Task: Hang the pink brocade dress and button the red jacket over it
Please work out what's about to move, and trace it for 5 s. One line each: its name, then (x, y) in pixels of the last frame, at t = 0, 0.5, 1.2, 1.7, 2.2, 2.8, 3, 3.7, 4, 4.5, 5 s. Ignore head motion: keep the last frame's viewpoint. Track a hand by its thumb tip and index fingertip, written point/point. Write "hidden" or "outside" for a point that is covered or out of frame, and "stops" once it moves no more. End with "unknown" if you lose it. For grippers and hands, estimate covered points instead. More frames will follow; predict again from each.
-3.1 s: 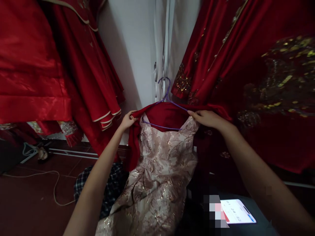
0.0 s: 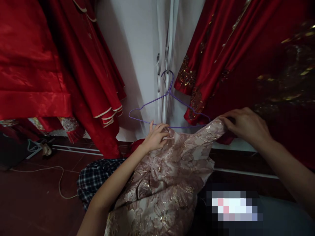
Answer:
pink brocade dress: (161, 182) (163, 181) (164, 178) (165, 178) (165, 178) (166, 177) (165, 177) (164, 174) (164, 176) (164, 176) (167, 180)
red jacket with floral clasps: (135, 147) (135, 147) (135, 147) (135, 147) (135, 147) (135, 147) (135, 147) (137, 146) (133, 143) (130, 134) (148, 138)
left hand: (168, 140)/(170, 140) (170, 141)/(170, 141) (134, 122)/(133, 122) (133, 126)/(132, 124) (131, 126)/(131, 126) (144, 113)/(145, 113) unknown
right hand: (222, 119)/(221, 118) (218, 115)/(218, 114) (204, 106)/(203, 105) (205, 105)/(204, 104) (205, 105)/(205, 103) (204, 106)/(204, 105) (203, 105)/(203, 105) (202, 106)/(202, 106) (201, 106)/(201, 106) (202, 107)/(202, 106) (198, 112)/(199, 111)

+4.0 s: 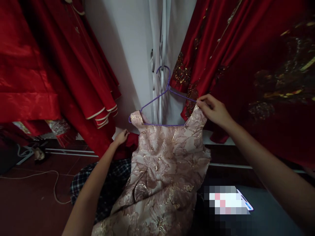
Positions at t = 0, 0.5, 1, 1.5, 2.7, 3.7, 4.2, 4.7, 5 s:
pink brocade dress: (161, 177) (161, 179) (165, 184) (167, 177) (159, 189) (155, 206) stops
red jacket with floral clasps: (128, 144) (123, 137) (142, 141) (137, 134) (127, 141) (154, 122) (162, 124) (163, 123) (163, 136)
left hand: (130, 135)/(127, 134) (132, 110)/(130, 113) (160, 95)/(160, 95) (150, 98)/(148, 105) (147, 99)/(148, 109) (150, 99)/(148, 108) (151, 104)/(152, 107) (144, 111)/(144, 106) (161, 127)/(160, 123)
right hand: (197, 104)/(197, 103) (198, 104)/(198, 104) (194, 110)/(195, 109) (174, 110)/(180, 113) (163, 124)/(159, 129) (222, 94)/(226, 95) (195, 107)/(189, 108) (179, 129)/(179, 127) (169, 130)/(171, 128)

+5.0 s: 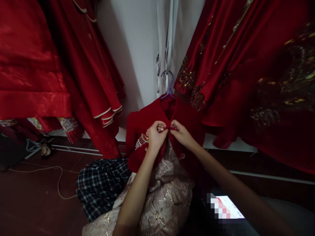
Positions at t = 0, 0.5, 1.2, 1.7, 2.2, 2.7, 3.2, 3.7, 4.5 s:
left hand: (164, 128)/(163, 124) (162, 133)/(157, 131) (167, 134)/(166, 133) (169, 132)/(168, 131) (161, 136)/(162, 131) (167, 150)/(168, 148) (165, 144)/(164, 148) (161, 152)/(158, 143) (153, 142)/(150, 139)
right hand: (172, 131)/(174, 129) (169, 134)/(167, 128) (169, 131)/(167, 126) (167, 130)/(167, 123) (167, 144)/(170, 146) (171, 147)/(168, 145) (171, 150)/(172, 143) (158, 144)/(162, 138) (160, 143)/(162, 140)

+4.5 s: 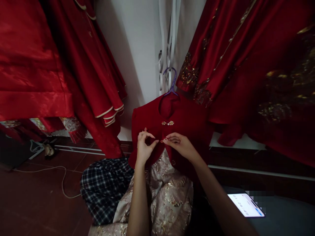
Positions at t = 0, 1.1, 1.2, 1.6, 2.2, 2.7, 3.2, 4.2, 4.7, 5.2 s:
left hand: (157, 141)/(154, 138) (150, 136)/(149, 132) (149, 136)/(148, 133) (147, 139)/(146, 133) (147, 151)/(150, 148) (147, 152)/(151, 150) (145, 147)/(146, 146) (152, 153)/(155, 149) (156, 152)/(156, 150) (153, 149)/(158, 150)
right hand: (165, 142)/(166, 139) (153, 134)/(150, 131) (153, 134)/(150, 131) (159, 140)/(156, 136) (165, 161)/(167, 158) (162, 162)/(164, 158) (166, 156)/(170, 154) (162, 144)/(165, 143) (158, 149)/(159, 147) (159, 147)/(159, 146)

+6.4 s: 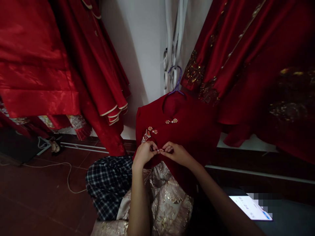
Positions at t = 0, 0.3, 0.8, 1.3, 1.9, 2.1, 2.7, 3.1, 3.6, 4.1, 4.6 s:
red jacket with floral clasps: (175, 134) (174, 135) (175, 135) (175, 134) (175, 134) (176, 134) (177, 134) (181, 134) (180, 132) (178, 129) (174, 115)
left hand: (158, 153)/(158, 150) (158, 152)/(158, 151) (158, 151)/(159, 150) (160, 150)/(159, 150) (154, 136)/(156, 138) (154, 132)/(156, 131) (166, 122)/(164, 123) (175, 124)/(175, 123) (175, 122)/(176, 124) (166, 116)/(162, 104) (155, 120)/(149, 106)
right hand: (163, 154)/(163, 150) (163, 154)/(163, 151) (162, 151)/(164, 148) (162, 153)/(163, 147) (172, 156)/(170, 150) (173, 157)/(170, 150) (182, 166)/(178, 159) (190, 166)/(185, 158) (183, 135)/(182, 132) (174, 111)/(195, 105) unknown

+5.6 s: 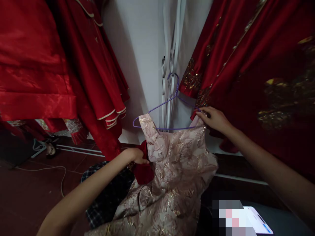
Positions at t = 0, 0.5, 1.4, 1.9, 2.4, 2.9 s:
pink brocade dress: (167, 182) (168, 182) (167, 186) (171, 188) (172, 190) (172, 185)
red jacket with floral clasps: (142, 167) (137, 153) stops
left hand: (149, 163)/(140, 160) (149, 115)/(147, 113) (178, 140)/(176, 139) (180, 150)/(178, 148) (180, 152)/(178, 150) (156, 128)/(156, 129)
right hand: (197, 114)/(197, 112) (203, 115)/(202, 113) (205, 133)/(200, 131) (234, 126)/(229, 120) (223, 119)/(222, 117) (210, 108)/(209, 108)

